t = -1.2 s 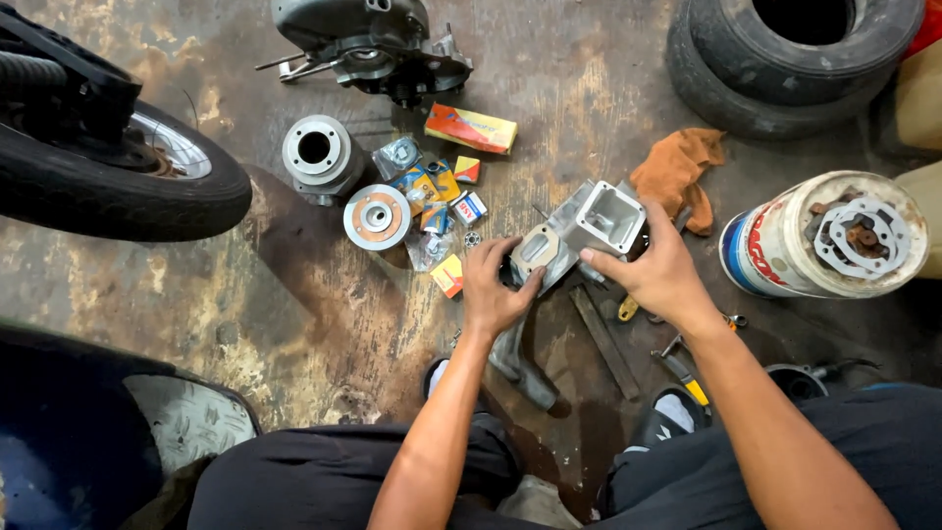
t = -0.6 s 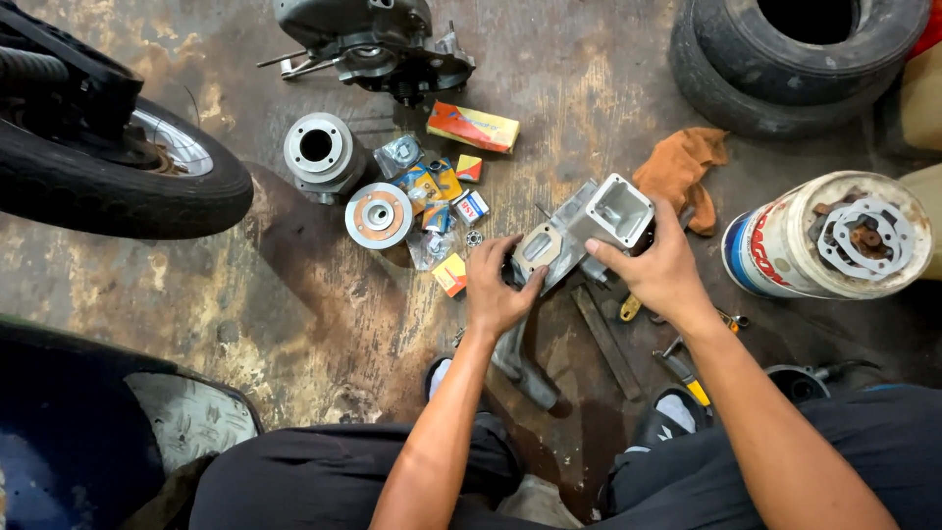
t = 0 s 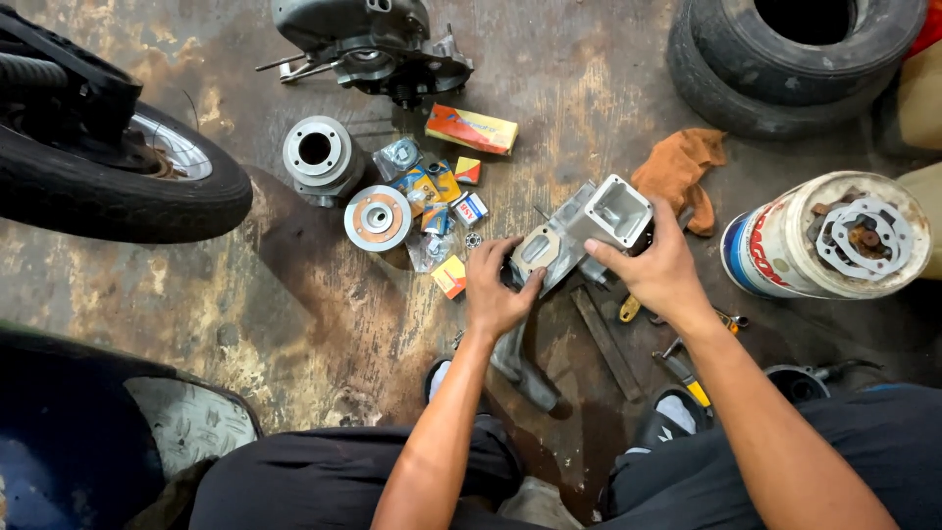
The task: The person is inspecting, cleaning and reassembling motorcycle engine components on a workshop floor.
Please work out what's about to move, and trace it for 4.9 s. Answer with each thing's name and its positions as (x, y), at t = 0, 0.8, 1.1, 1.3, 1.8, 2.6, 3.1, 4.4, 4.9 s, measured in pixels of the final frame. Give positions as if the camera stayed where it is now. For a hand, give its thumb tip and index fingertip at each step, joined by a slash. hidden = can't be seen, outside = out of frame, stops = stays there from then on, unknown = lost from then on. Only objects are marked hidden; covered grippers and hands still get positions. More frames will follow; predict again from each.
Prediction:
square aluminium intake housing: (617, 212) (623, 209) (621, 211) (620, 211) (620, 214) (620, 216) (644, 206) (674, 184) (620, 327)
left hand: (547, 271)/(522, 239) (529, 278)/(519, 237) (536, 281)/(524, 240) (540, 280)/(525, 239) (539, 280)/(525, 242) (538, 281)/(528, 242) (537, 281)/(524, 241) (521, 265)/(523, 243) (517, 257)/(523, 243)
right hand: (578, 245)/(626, 203) (583, 243)/(631, 205) (583, 241)/(630, 207) (582, 243)/(631, 210) (582, 244)/(628, 208) (580, 245)/(628, 210) (608, 237)/(656, 208) (641, 202)/(698, 191) (598, 348)/(642, 323)

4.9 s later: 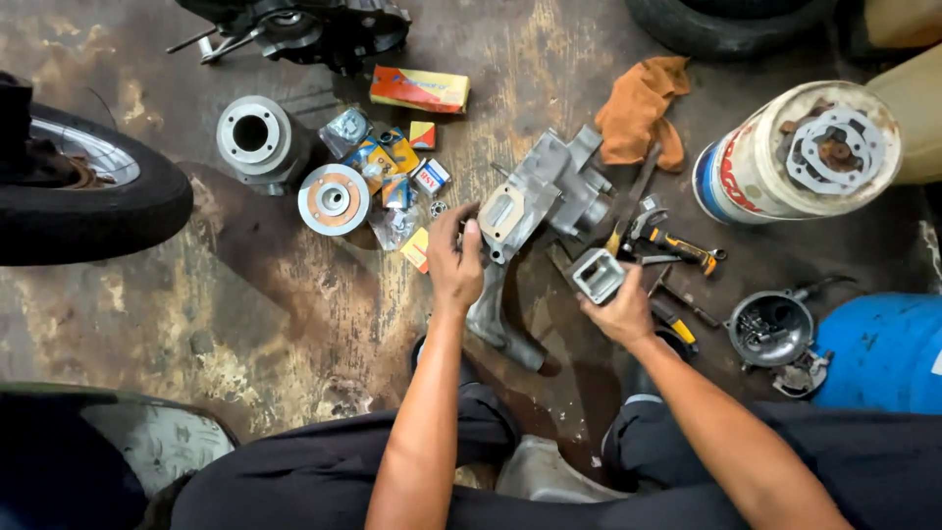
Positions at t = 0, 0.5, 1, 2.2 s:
square aluminium intake housing: (598, 275) (578, 279) (579, 280) (559, 270)
left hand: (473, 224)/(479, 206) (471, 228)/(478, 206) (479, 229)/(479, 206) (502, 245)/(488, 219)
right hand: (578, 300)/(619, 268) (563, 302)/(606, 262) (570, 309)/(611, 255) (527, 204)/(529, 199)

